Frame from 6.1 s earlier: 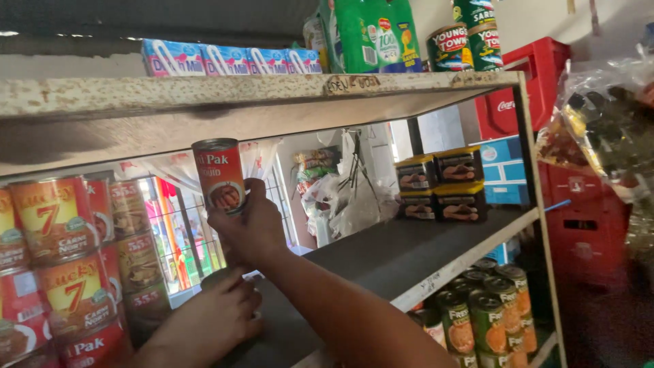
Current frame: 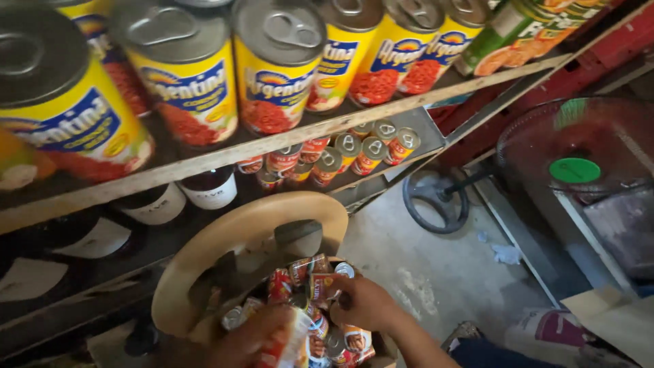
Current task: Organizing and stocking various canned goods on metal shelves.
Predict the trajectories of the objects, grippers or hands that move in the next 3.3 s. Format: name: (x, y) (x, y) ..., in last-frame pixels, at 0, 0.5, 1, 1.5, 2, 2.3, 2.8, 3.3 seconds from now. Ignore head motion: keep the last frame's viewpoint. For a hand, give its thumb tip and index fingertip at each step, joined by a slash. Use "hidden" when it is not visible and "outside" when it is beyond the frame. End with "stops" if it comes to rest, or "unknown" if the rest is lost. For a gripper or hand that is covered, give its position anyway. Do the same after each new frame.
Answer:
red and white can: hidden hidden (322, 355) (322, 334) (317, 309) (317, 309) (317, 309) hidden
right hand: (334, 314)/(325, 296) (350, 330)/(356, 307) (362, 335)/(356, 318) (328, 362)/(331, 325) (334, 335)/(337, 302) (334, 333)/(332, 314) (335, 321)/(335, 295) (293, 301)/(291, 282)

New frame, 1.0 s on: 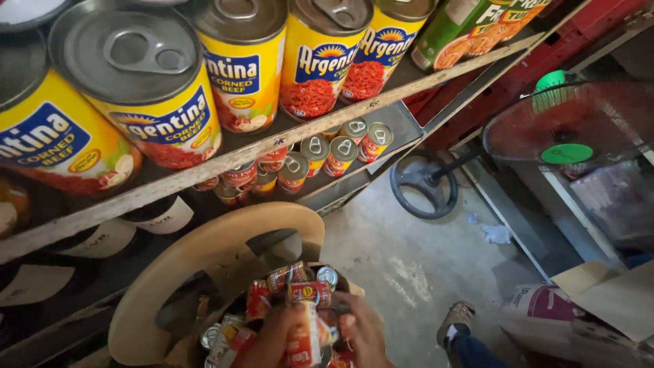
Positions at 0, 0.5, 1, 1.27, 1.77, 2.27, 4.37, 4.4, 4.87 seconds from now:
red and white can: (302, 335) (304, 314) (298, 290) (298, 290) (298, 290) hidden hidden hidden hidden
left hand: (305, 320)/(309, 329) (288, 339)/(282, 332) (307, 338)/(289, 312) (315, 343)/(295, 308) (298, 324)/(284, 309) unknown
right hand: (347, 311)/(341, 295) (313, 340)/(315, 304) (319, 314)/(320, 281) (319, 312)/(317, 293) (319, 300)/(318, 274) (268, 284)/(266, 265) unknown

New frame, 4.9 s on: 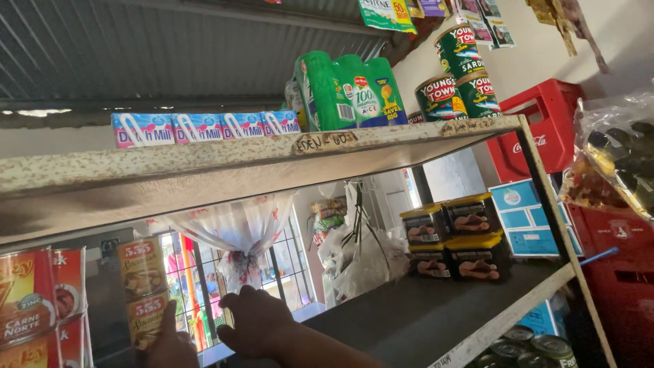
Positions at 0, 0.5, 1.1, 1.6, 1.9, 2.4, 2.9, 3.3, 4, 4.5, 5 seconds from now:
gold 555 Spanish sardines can: (142, 267) (168, 261) (213, 251) (218, 244) (218, 250) (290, 228) (447, 350) outside outside outside outside
gold 555 Spanish sardines can: (149, 320) (175, 314) (221, 304) (229, 312) (229, 317) (267, 298) outside outside outside outside outside
green 555 sardines can: hidden hidden hidden outside (247, 366) (243, 349) outside outside hidden outside outside
right hand: (218, 341)/(222, 311) (215, 285)/(237, 265) (208, 283)/(205, 273) (214, 274)/(212, 267) (214, 282)/(225, 258) (278, 237)/(272, 243) outside unknown

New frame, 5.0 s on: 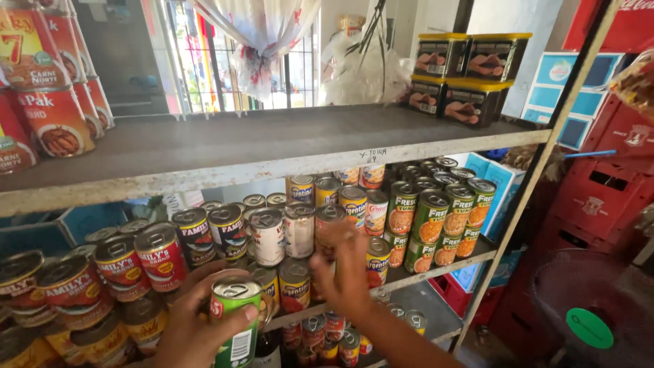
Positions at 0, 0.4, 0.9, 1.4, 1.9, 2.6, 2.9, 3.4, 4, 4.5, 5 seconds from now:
gold 555 Spanish sardines can: (264, 303) (272, 288) (269, 267) (256, 254) (251, 250) hidden hidden hidden hidden (252, 253) (252, 253)
green 555 sardines can: (236, 322) (239, 295) (219, 261) (216, 262) (213, 257) hidden hidden hidden hidden (213, 252) (213, 252)
Lucky 7 carne norte can: (10, 136) (10, 136) (10, 136) (10, 136) (10, 136) (10, 136) (20, 124) (35, 104) (45, 106) (78, 78) (358, 223)
left hand: (250, 309)/(243, 280) (243, 279)/(247, 250) (235, 259)/(200, 229) (218, 270)/(209, 241) (218, 276)/(209, 237) (194, 217)/(189, 176) (57, 86)/(3, 15) (92, 117)/(25, 76) (99, 139)/(44, 62) (106, 130)/(46, 36) (349, 261)/(332, 183)
right hand: (315, 260)/(321, 232) (268, 301)/(256, 278) (248, 293)/(263, 255) (239, 281)/(268, 226) (233, 285)/(258, 226) (198, 216)/(191, 167) (121, 102)/(90, 27) (21, 74)/(4, 25) (46, 108)/(10, 50) (39, 110)/(85, 14) (338, 245)/(361, 188)

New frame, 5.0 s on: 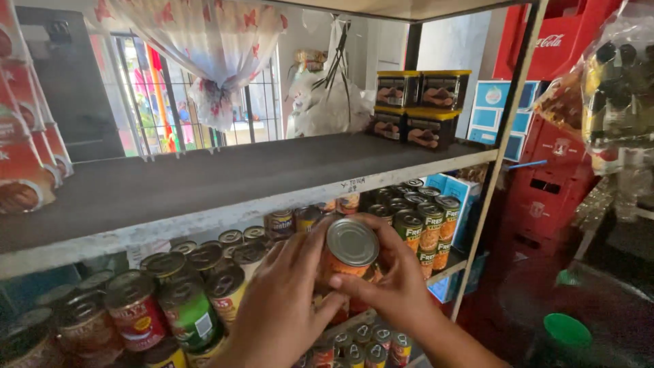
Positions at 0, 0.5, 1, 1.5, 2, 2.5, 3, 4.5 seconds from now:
stack of two Lucky 7 cans: outside outside outside outside outside outside outside (77, 40)
left hand: (346, 292)/(323, 216) (341, 268)/(341, 228) (350, 280)/(347, 229) (309, 197)/(302, 153) (56, 118)/outside (72, 141)/outside (69, 144)/outside (78, 161)/(42, 126)
right hand: (333, 277)/(348, 217) (346, 256)/(363, 225) (350, 263)/(378, 222) (313, 196)/(320, 168) (81, 68)/(92, 16) (14, 29)/(52, 0) outside/(13, 20) (58, 20)/(89, 34)

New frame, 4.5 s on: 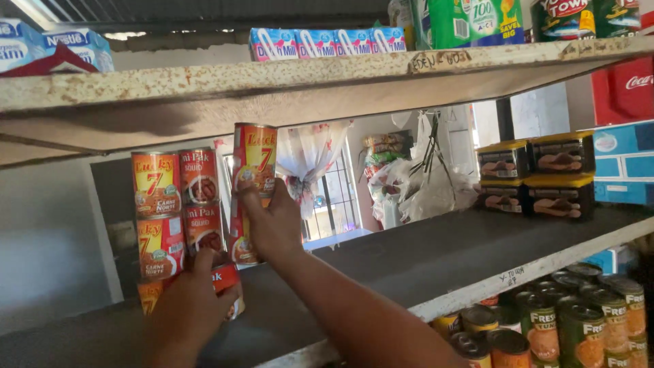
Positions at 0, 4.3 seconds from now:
stack of two Lucky 7 cans: (252, 194) outside
left hand: (238, 289)/(213, 261) outside
right hand: (244, 184)/(255, 185) outside

